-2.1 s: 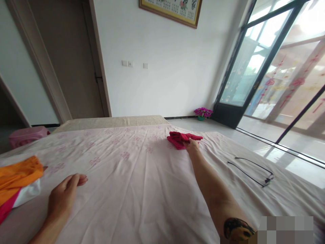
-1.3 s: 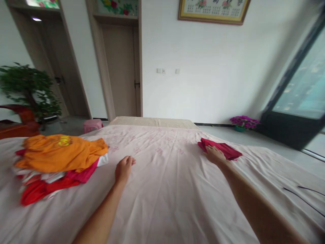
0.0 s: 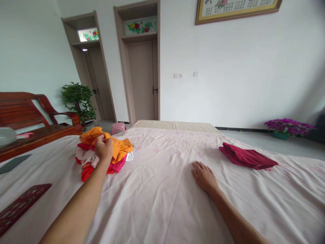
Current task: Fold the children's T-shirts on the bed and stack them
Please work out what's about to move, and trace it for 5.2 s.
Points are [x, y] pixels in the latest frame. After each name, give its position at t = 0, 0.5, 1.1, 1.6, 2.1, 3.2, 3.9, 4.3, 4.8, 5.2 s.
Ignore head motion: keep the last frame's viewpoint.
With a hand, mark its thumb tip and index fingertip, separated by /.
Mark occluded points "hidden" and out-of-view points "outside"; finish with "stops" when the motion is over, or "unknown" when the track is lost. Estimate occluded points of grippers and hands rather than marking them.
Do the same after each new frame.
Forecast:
orange T-shirt: [111, 144] [157, 160] stops
left hand: [110, 139]/[109, 135] [159, 168]/[161, 168] [151, 170]/[153, 167] [151, 170]/[153, 167] [150, 169]/[152, 167] [150, 170]/[152, 167] [150, 170]/[152, 167] [150, 169]/[152, 167] [150, 170]/[152, 167] [151, 170]/[155, 164]
right hand: [194, 171]/[193, 164] [199, 167]/[196, 163] [199, 171]/[195, 168] stops

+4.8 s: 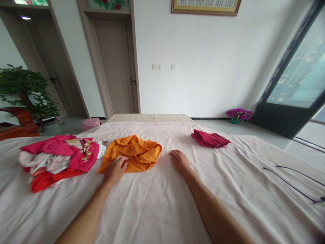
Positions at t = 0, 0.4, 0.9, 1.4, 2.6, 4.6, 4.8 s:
orange T-shirt: [132, 152] [132, 152] [131, 152] [131, 151] [141, 144] [144, 156] [144, 156]
left hand: [126, 162]/[129, 159] [126, 162]/[131, 156] [139, 164]/[144, 160] [131, 159]/[135, 156] [101, 150]/[103, 150] [110, 177]/[109, 180] unknown
right hand: [173, 157]/[169, 155] [173, 157]/[169, 155] [165, 151]/[159, 145] [150, 135]/[150, 137] [178, 130]/[177, 128] [192, 150]/[193, 147] [178, 147]/[177, 142]

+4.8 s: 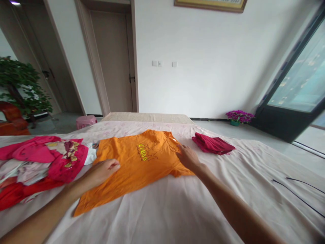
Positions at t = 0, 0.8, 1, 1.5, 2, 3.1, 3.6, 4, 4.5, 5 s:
right hand: [178, 153]/[176, 147] [172, 152]/[174, 145] [172, 152]/[174, 145] [163, 141]/[163, 141] [169, 133]/[167, 130] [157, 141]/[158, 139] [183, 150]/[178, 148] [182, 147]/[179, 144] [183, 147]/[179, 146] [184, 144]/[181, 139]

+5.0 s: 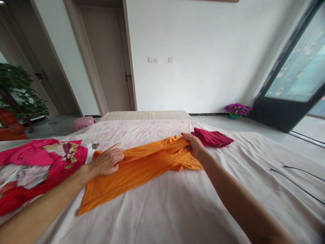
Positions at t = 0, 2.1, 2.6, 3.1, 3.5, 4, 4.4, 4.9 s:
orange T-shirt: [141, 165] [136, 163] [135, 149] [133, 150] stops

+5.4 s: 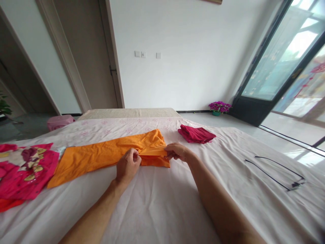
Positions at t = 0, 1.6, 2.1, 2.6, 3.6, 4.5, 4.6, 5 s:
left hand: [137, 156]/[138, 155] [164, 163]/[164, 155] [170, 169]/[169, 156] [129, 162]/[132, 150] [120, 152]/[119, 144] [121, 151]/[122, 142] [110, 152]/[109, 143] [83, 152]/[80, 146]
right hand: [165, 149]/[166, 151] [160, 132]/[161, 135] [162, 132]/[163, 133] [161, 145]/[165, 147] [145, 141]/[147, 136] [135, 143]/[136, 137] [141, 141]/[142, 135] [161, 135]/[164, 132]

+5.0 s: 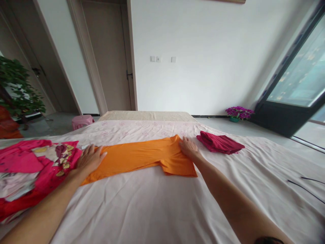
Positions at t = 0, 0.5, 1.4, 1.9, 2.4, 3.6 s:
orange T-shirt: [138, 155] [143, 155] [138, 155] [140, 156] [140, 156] [131, 158]
left hand: [104, 153]/[102, 147] [120, 171]/[121, 160] [97, 152]/[97, 148] unknown

